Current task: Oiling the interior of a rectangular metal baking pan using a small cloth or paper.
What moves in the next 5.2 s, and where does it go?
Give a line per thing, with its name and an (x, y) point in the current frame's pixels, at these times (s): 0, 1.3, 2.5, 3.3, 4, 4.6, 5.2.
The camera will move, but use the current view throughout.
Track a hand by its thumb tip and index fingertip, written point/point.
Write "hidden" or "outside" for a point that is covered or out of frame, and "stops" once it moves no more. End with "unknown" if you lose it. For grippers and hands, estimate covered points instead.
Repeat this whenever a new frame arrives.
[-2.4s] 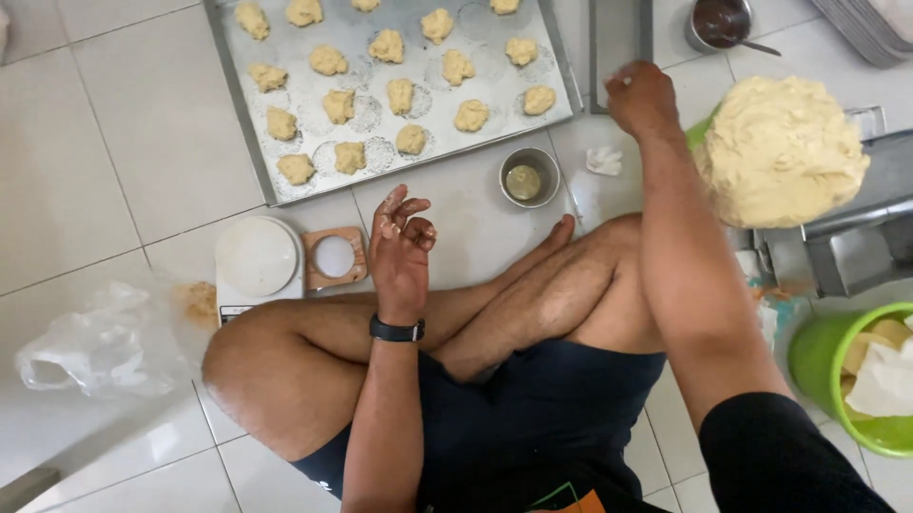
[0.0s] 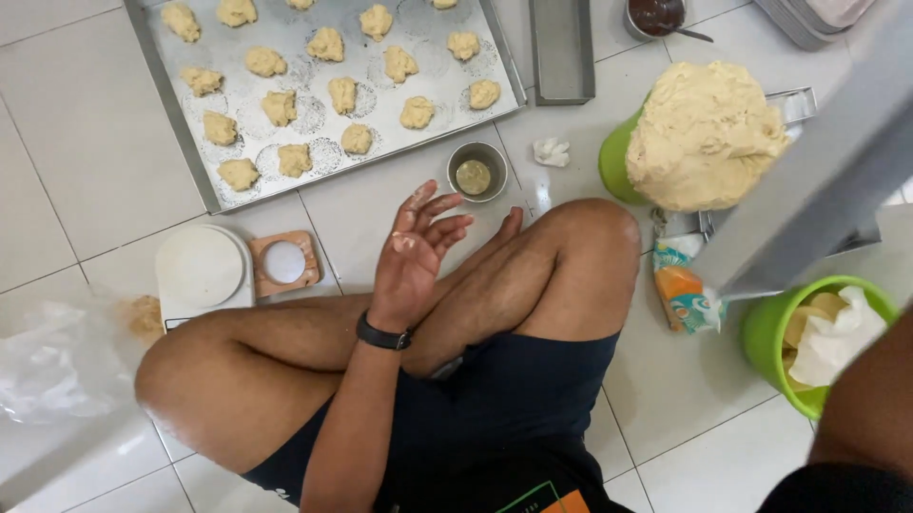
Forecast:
long metal loaf pan: (820, 178) (367, 242) (412, 239) (429, 246) (424, 259) (418, 267) (417, 258)
small crumpled white paper: (551, 151) (556, 154) hidden (387, 265) (384, 246) (391, 257) (397, 268)
left hand: (397, 237)/(428, 179) (327, 266)/(332, 194) (387, 273)/(378, 236) (401, 285)/(393, 239) (398, 307)/(385, 248) (404, 314)/(379, 246) (393, 293)/(377, 237)
right hand: (870, 122)/(880, 130) (551, 151)/(561, 142) (364, 294)/(357, 286) (376, 286)/(373, 276) (372, 275)/(367, 258) (393, 187)/(373, 176) (386, 290)/(372, 276)

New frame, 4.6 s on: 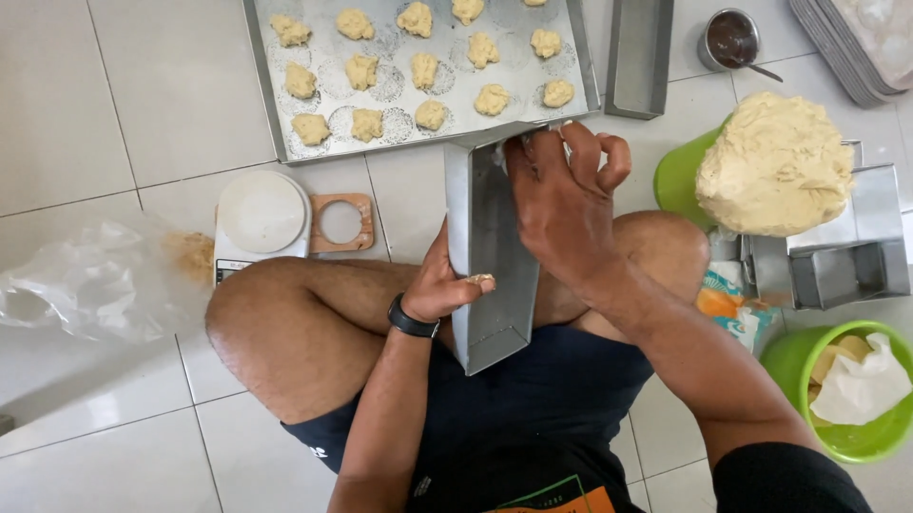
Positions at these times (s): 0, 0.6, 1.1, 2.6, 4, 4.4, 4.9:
long metal loaf pan: (494, 245) (483, 238) (483, 228) (512, 184) (462, 168) (476, 185) (442, 174)
small crumpled white paper: (474, 231) (474, 242) hidden (659, 155) (470, 255) (467, 240) (574, 172)
left hand: (491, 286)/(483, 214) (472, 266)/(465, 209) (471, 259)/(463, 201) (506, 203)/(537, 158) (451, 204)/(447, 163) (453, 209)/(457, 177) (421, 199)/(428, 161)
right hand: (525, 154)/(504, 141) (480, 259)/(468, 243) (477, 282)/(451, 269) (653, 163)/(658, 159) (469, 268)/(480, 260) (474, 237)/(468, 235) (582, 180)/(576, 167)

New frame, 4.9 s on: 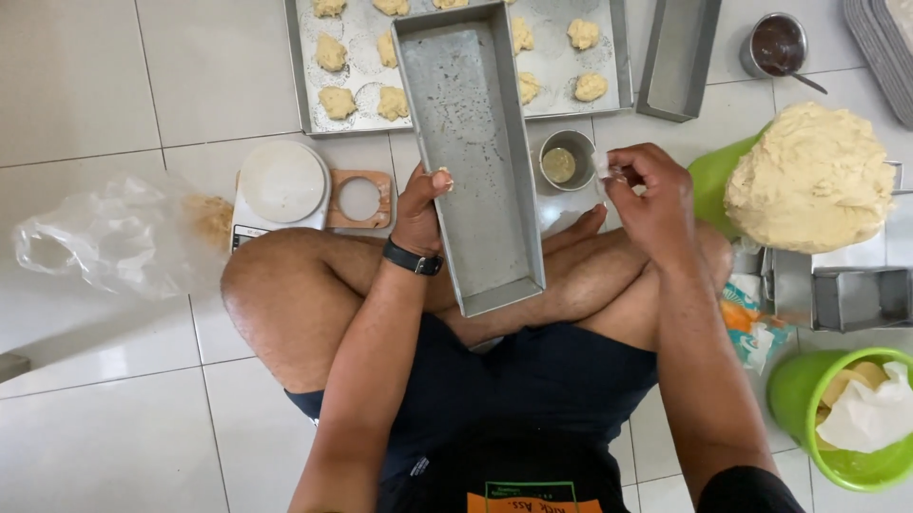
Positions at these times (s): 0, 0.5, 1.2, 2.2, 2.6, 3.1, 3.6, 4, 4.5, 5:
long metal loaf pan: (468, 157) (456, 148) (447, 145) (502, 169) (512, 178) (498, 162) (499, 159) (496, 165) (494, 170) (468, 152)
left hand: (444, 180)/(454, 142) (433, 172)/(440, 134) (425, 169)/(429, 129) (475, 197)/(478, 136) (494, 206)/(491, 144) (479, 192)/(473, 142) (471, 189)/(478, 136) (473, 196)/(472, 134) (469, 192)/(471, 140) (436, 166)/(445, 125)
right hand: (613, 177)/(608, 162) (543, 201)/(539, 199) (567, 175)/(556, 166) (491, 142)/(470, 103) (504, 152)/(481, 105) (489, 196)/(470, 170) (489, 223)/(469, 196) (466, 196)/(478, 130) (461, 175)/(476, 101) (466, 235)/(462, 196)

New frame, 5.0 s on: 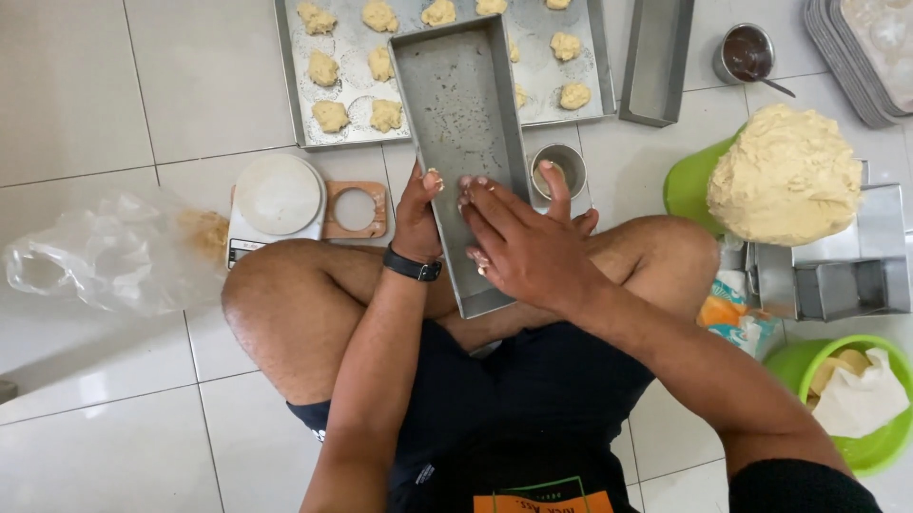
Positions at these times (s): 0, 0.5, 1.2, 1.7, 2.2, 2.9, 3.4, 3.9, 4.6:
long metal loaf pan: (464, 162) (454, 151) (448, 146) (449, 148) (461, 149) (463, 153) (472, 155) (458, 152) (445, 148)
left hand: (433, 176)/(440, 138) (421, 167)/(425, 131) (417, 165)/(418, 122) (430, 160)/(430, 120) (439, 164)/(437, 125) (442, 166)/(447, 132) (446, 170)/(448, 138) (422, 168)/(434, 145) (436, 181)/(431, 143)
right hand: (468, 239)/(463, 202) (590, 154)/(576, 145) (592, 162)/(567, 148) (470, 318)/(479, 237) (474, 299)/(482, 228) (470, 284)/(483, 197) (466, 303)/(469, 210) (479, 345)/(475, 262) (452, 313)/(477, 218)

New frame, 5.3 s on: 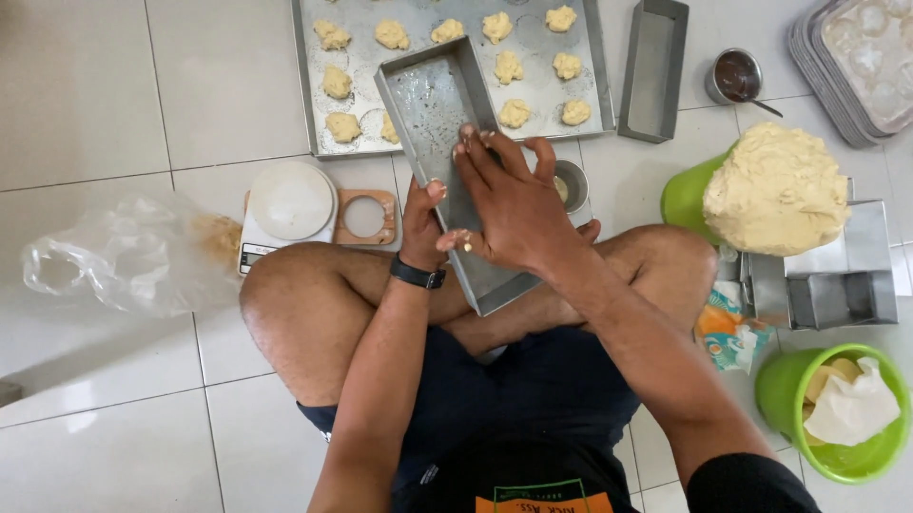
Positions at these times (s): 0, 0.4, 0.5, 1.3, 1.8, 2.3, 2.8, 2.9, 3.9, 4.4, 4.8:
long metal loaf pan: (456, 174) (448, 162) (460, 168) (434, 154) (477, 143) (672, 48) (672, 73) (672, 75) (684, 75) stops
stained metal loaf pan: (840, 299) (840, 299) (840, 299) (840, 299) (840, 299) (840, 299) (840, 299) (840, 299) (840, 299) (824, 282) (747, 255)
left hand: (438, 181)/(442, 142) (414, 183)/(423, 154) (426, 186)/(433, 156) (397, 186)/(409, 159) (394, 165)/(430, 125) (406, 164)/(431, 117) (403, 163)/(435, 121) (406, 163)/(438, 121) (428, 158)/(460, 134) (420, 162)/(451, 137) (430, 161)/(471, 140)
right hand: (440, 241)/(457, 152) (459, 348)/(464, 253) (455, 326)/(463, 230) (554, 240)/(561, 232) (551, 215)/(571, 237) (669, 100)/(666, 114) (657, 118)/(656, 140) (654, 114)/(656, 142) (855, 295)/(851, 297) (805, 314)/(833, 318) unknown

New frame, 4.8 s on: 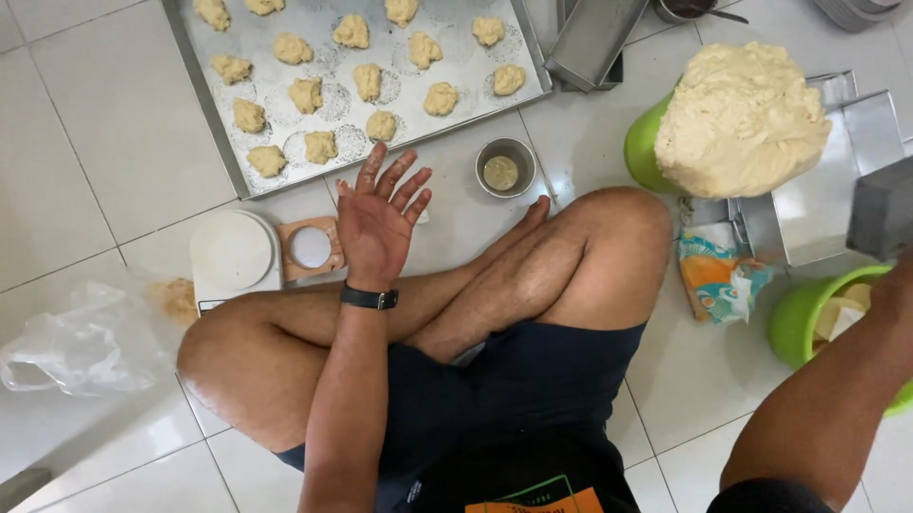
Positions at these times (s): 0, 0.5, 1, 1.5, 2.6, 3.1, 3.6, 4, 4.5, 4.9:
stained metal loaf pan: (707, 208) (441, 196) (313, 166) (363, 182) (398, 194) (392, 218) (386, 199) (410, 194) (387, 184) (385, 184)
small crumpled white paper: (422, 215) (431, 197) (440, 177) (451, 155) (372, 173) (370, 134) (400, 191) (387, 216) (386, 285) (396, 257)
left hand: (335, 182)/(380, 146) (396, 231)/(418, 165) (303, 208)/(297, 166) (341, 219)/(331, 167) (400, 238)/(350, 152) (406, 254)/(349, 148) (395, 222)/(322, 147) (385, 211)/(353, 149) (366, 206)/(330, 152) (371, 204)/(325, 148)

